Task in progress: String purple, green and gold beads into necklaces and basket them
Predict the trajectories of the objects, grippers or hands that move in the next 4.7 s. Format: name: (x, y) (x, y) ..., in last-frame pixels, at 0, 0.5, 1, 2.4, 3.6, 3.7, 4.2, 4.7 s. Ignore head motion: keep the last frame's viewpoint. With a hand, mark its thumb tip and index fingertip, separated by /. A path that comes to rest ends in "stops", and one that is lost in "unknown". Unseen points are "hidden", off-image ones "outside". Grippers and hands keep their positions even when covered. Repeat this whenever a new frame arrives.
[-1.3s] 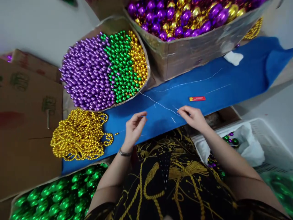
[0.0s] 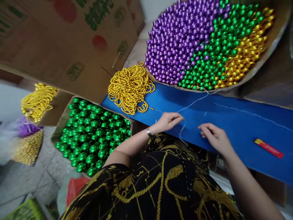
long white thread: (214, 103) (206, 110) (203, 109) (215, 108) (241, 108) (241, 108) (240, 108) (244, 109)
left hand: (183, 119)/(184, 121) (163, 112)/(162, 114) (160, 113)/(158, 114) (181, 123)/(180, 124) (204, 119)/(199, 121) (204, 119)/(199, 121) (202, 123)/(197, 125) (199, 120)/(198, 122)
right hand: (199, 127)/(195, 129) (175, 119)/(177, 119) (174, 129)/(174, 129) (183, 125)/(181, 122) (204, 125)/(201, 123) (206, 124)/(204, 123) (202, 120)/(199, 118) (201, 123)/(199, 119)

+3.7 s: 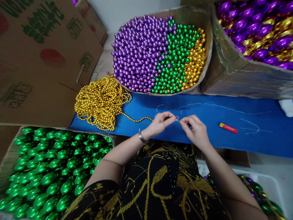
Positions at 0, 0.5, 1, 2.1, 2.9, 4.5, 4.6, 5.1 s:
short gold bead strand: hidden hidden hidden hidden hidden hidden (171, 120) (165, 136)
left hand: (178, 119)/(176, 121) (177, 123)/(174, 125) (175, 121)/(175, 122) (161, 118)/(160, 112) (158, 120)/(158, 119) unknown
right hand: (181, 122)/(180, 122) (178, 120)/(175, 118) (178, 123)/(175, 119) (223, 111)/(223, 113) (176, 116)/(174, 115) unknown

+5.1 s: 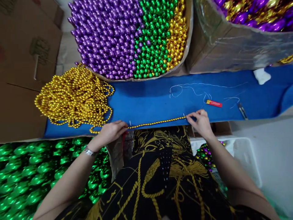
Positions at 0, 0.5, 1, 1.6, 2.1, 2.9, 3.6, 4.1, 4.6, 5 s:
long heaped gold bead strand: (73, 98) (76, 98) (80, 98) (79, 97) (82, 97) stops
short gold bead strand: (158, 123) (159, 121) (160, 121) (160, 121) (177, 99) (199, 92) (201, 91) stops
long white thread: (192, 85) (190, 85) (190, 85) (190, 85) (195, 83) (204, 84) (208, 84) stops
metal thread snips: (242, 111) (242, 111) (242, 111) (242, 111) (242, 111) (234, 105) (227, 100) (161, 102) (184, 101) (180, 107)
left hand: (128, 128)/(127, 129) (131, 125)/(130, 125) (129, 125)/(130, 124) (128, 124)/(130, 123) (147, 104)/(146, 107) (98, 106)/(97, 108) (110, 104)/(109, 107) (101, 106)/(101, 110) (118, 98)/(116, 100) (132, 96)/(128, 97)
right hand: (188, 116)/(188, 116) (188, 117)/(188, 118) (186, 118)/(189, 118) (187, 116)/(190, 116) (196, 88)/(196, 86) (223, 87)/(221, 85) (225, 102)/(223, 97) (160, 105)/(159, 102) (183, 102)/(183, 99) (182, 109)/(179, 106)

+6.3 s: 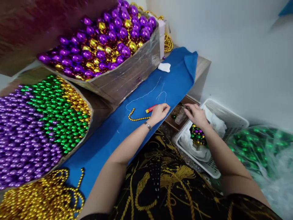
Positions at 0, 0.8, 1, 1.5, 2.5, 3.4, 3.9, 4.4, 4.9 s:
short gold bead strand: (135, 119) (140, 115) (137, 115) (137, 120) (137, 121) (138, 118) (138, 118) (132, 124) (122, 129)
long white thread: (142, 97) (143, 95) (142, 96) (143, 96) (145, 96) (145, 98) (148, 94) stops
metal thread snips: (186, 108) (194, 99) (174, 103) (163, 108) stops
long beading needle: hidden hidden hidden (159, 92) (159, 92) (159, 92) (152, 106) (143, 123) (133, 143)
blue table cloth: (137, 113) (137, 113) (137, 113) (137, 113) (137, 113) (140, 119) stops
left hand: (169, 108)/(169, 111) (176, 105)/(175, 108) (155, 110)/(154, 113) (120, 126)/(122, 127) (118, 129)/(120, 130) (124, 127)/(126, 129) (127, 132)/(129, 132) (121, 137)/(123, 134) (121, 140)/(127, 138)
right hand: (185, 109)/(186, 105) (194, 104)/(194, 103) (174, 106)/(173, 101) (166, 97)/(163, 97) (187, 98)/(190, 95) unknown

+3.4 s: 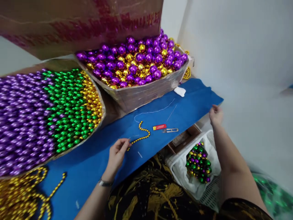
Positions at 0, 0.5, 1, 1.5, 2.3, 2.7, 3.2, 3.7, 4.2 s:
short gold bead strand: (146, 134) (143, 136) (137, 143) (128, 148) (119, 145) stops
long white thread: (152, 112) (152, 112) (148, 116) (142, 120) (135, 124) (133, 126) (132, 126) (132, 126) (135, 125)
long beading needle: (171, 114) (161, 126) (149, 141) (133, 161) (124, 169) (127, 171) stops
left hand: (129, 142)/(129, 142) (129, 146)/(130, 145) (123, 150)/(125, 148) (124, 156)/(129, 154) (120, 166)/(125, 161) (122, 171)/(128, 166) (122, 171)/(128, 168) (122, 172)/(129, 168) (120, 171)/(126, 169)

